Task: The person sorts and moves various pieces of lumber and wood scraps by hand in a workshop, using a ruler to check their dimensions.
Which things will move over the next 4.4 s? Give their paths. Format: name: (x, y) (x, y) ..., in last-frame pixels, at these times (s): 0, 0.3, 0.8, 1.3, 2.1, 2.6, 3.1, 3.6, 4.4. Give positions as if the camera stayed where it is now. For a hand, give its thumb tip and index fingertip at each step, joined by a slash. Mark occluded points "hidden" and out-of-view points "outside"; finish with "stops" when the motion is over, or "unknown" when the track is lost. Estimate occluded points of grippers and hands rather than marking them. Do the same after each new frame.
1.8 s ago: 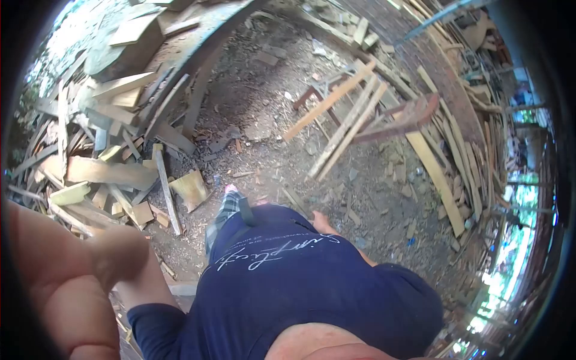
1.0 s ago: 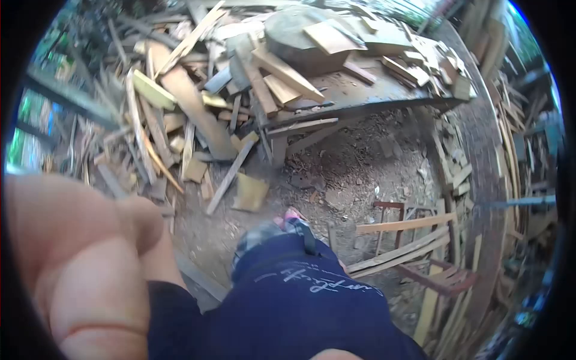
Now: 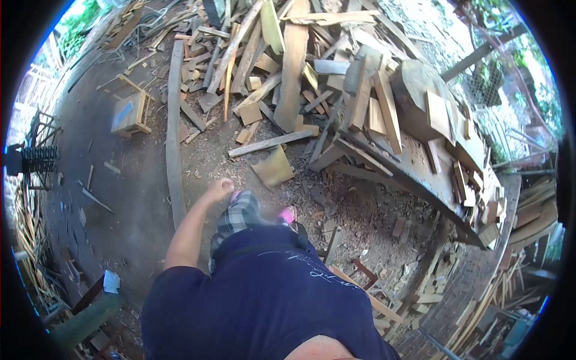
wooden T-shaped measuring ruler: (333, 245) (319, 235) (273, 187) (265, 105) (254, 89) (242, 90) (246, 98) (254, 97) (255, 92)
long pale wooden beam: (233, 47) (233, 47) (233, 47) (233, 47) (233, 47) (233, 47) (233, 47) (240, 35) (234, 36)
left hand: (233, 188)/(232, 183) (195, 207)/(196, 206) (162, 199)/(164, 196) (168, 169)/(169, 169) (151, 98)/(153, 98) (170, 82)/(172, 82) (187, 90)/(187, 92) (224, 67)/(216, 63) (220, 49)/(225, 55)
right hand: (314, 267)/(315, 272) (304, 262)/(307, 266) (270, 208)/(272, 212) (258, 122)/(260, 126) (241, 101)/(244, 103) (231, 99)/(234, 103) (235, 107)/(237, 111) (243, 102)/(241, 101) (247, 97)/(244, 97)

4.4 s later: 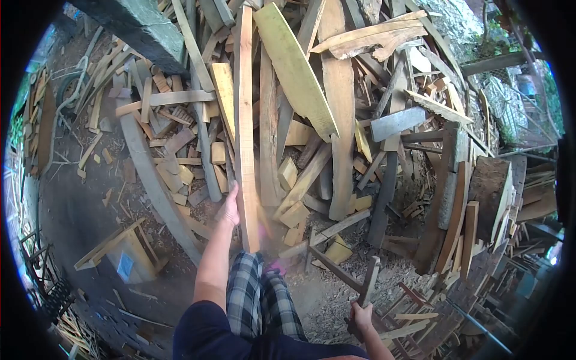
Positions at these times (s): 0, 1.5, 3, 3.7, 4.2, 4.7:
wooden T-shaped measuring ruler: (353, 283) (338, 307) (316, 334) (321, 319) (316, 325) (312, 327)
long pale wooden beam: (245, 130) (191, 309) (199, 253) (189, 265) (202, 181) (202, 181)
left hand: (238, 183)/(249, 185) outside/(198, 347) (230, 332)/(228, 327) (227, 336)/(226, 333) (219, 332)/(221, 329) (221, 338)/(217, 327)
right hand: (353, 302)/(353, 310) (335, 325)/(336, 324) (325, 353)/(329, 344) (326, 337)/(330, 329) (323, 342)/(328, 333) (316, 342)/(321, 334)

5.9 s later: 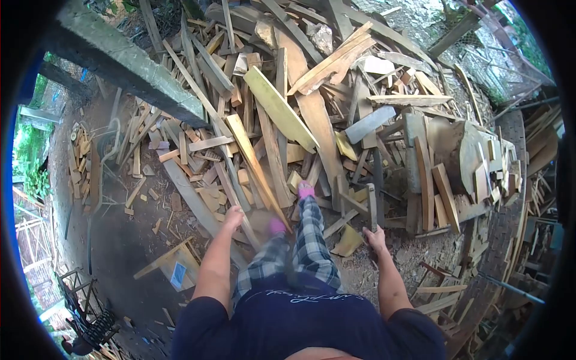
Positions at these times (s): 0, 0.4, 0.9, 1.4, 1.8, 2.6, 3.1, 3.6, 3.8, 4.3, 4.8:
wooden T-shaped measuring ruler: (365, 211) (370, 203) (371, 214) (370, 208) (370, 209) (345, 233) (343, 228) (344, 222) (344, 225) (351, 244) hidden
wide yellow-green board: (281, 110) (281, 110) (281, 110) (264, 121) (266, 148) (261, 228) (235, 232) (223, 219) (228, 219) (234, 226) (208, 179)
left hand: (242, 215)/(242, 209) (280, 174)/(277, 170) (311, 124)/(287, 123) (278, 145)/(269, 138) (268, 154)/(269, 153) (252, 225)/(259, 225) (227, 233)/(235, 231) (215, 227)/(223, 225) (216, 229)/(225, 228) (221, 234)/(229, 232) (178, 182)/(191, 182)
right hand: (365, 231)/(367, 228) (372, 222)/(375, 227) (375, 234)/(379, 235) (377, 230)/(379, 232) (373, 229)/(375, 230) (345, 254)/(347, 250) (345, 251)/(345, 246) (342, 248)/(344, 243) (342, 250)/(344, 249) (345, 270)/(347, 269) (343, 273)/(345, 272)

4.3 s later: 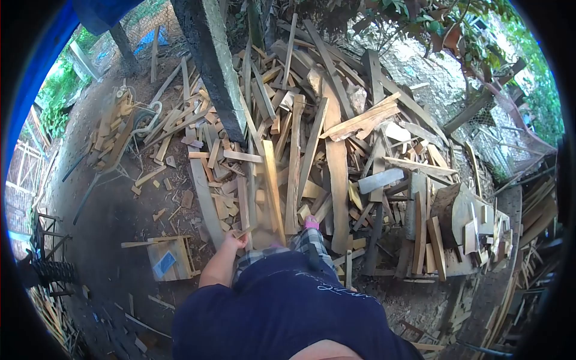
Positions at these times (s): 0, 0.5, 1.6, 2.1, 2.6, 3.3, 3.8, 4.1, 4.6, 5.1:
wooden T-shaped measuring ruler: (348, 268) hidden (337, 271) (338, 299) (324, 319) outside (347, 359) (364, 355) (389, 349) (432, 331)
wide yellow-green board: (241, 234) (231, 185) (230, 148) stops
left hand: (234, 229)/(242, 230) (217, 169)/(226, 175) (295, 283)/(298, 281) (302, 304)/(302, 309) (320, 352)/(328, 353) outside outside (400, 333)/(401, 330) (417, 321)/(415, 318) (447, 307)/(447, 302)
right hand: (339, 291)/(340, 292) (337, 291)/(339, 292) (331, 293)/(332, 292) (324, 317)/(325, 318) (309, 334)/(309, 332) outside outside outside (381, 354)/(380, 356) (424, 345)/(423, 344)

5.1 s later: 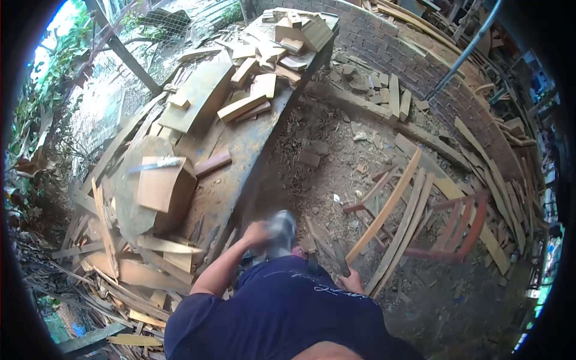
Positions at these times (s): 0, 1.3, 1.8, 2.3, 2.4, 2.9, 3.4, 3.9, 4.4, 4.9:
wooden T-shaped measuring ruler: (328, 247) (375, 121) (384, 103) (380, 91) (376, 86) (355, 67) (347, 63) (345, 64) stops
short speckled pale wood block: (268, 56) (268, 56) (268, 56) (263, 52) (263, 54) (266, 37) stops
curved yellow wood piece: hidden (272, 57) (272, 57) (272, 57) (272, 57) (272, 57) (270, 59) (279, 62) (288, 65) (288, 65)
long bark-edged reddish slat: hidden (270, 80) (270, 80) (270, 80) (270, 80) (270, 80) (270, 80) (270, 80) (259, 69) (256, 73)
left hand: (272, 234)/(269, 225) (314, 81)/(312, 86) (307, 61)/(299, 58) (279, 52)/(263, 48) (277, 55)/(262, 49) (277, 32)/(264, 34) (275, 44)/(263, 43) (287, 53)/(274, 56) (278, 52)/(264, 51) (269, 59)/(260, 61)
right hand: (339, 277)/(342, 270) (378, 133)/(380, 132) (388, 115)/(390, 118) (383, 99)/(387, 104) (381, 94)/(384, 98) (365, 71)/(366, 73) (357, 64)/(356, 65) (355, 61)/(352, 63) (352, 62)/(348, 64) (357, 67)/(353, 68)

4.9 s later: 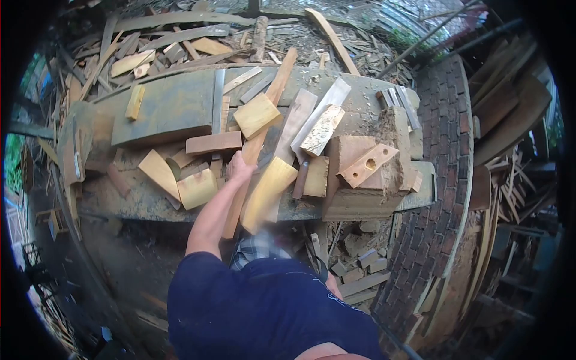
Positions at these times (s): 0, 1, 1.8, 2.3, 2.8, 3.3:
wooden T-shaped measuring ruler: (319, 254) (311, 250) (304, 257) (303, 295) (272, 324) (235, 326)
long bark-edged reddish slat: (255, 144) (257, 146) (268, 148) (261, 156) (355, 211) (327, 314)
left hand: (253, 167)/(242, 157) (225, 177)/(221, 160) (259, 181)/(248, 163) (246, 192)/(241, 170) (296, 285)/(313, 265) (311, 308)/(324, 309)
right hand: (318, 279)/(321, 272) (307, 279)/(313, 276) (302, 284)/(308, 281) (290, 314)/(296, 310) (259, 332)/(265, 330) (221, 322)/(220, 321)

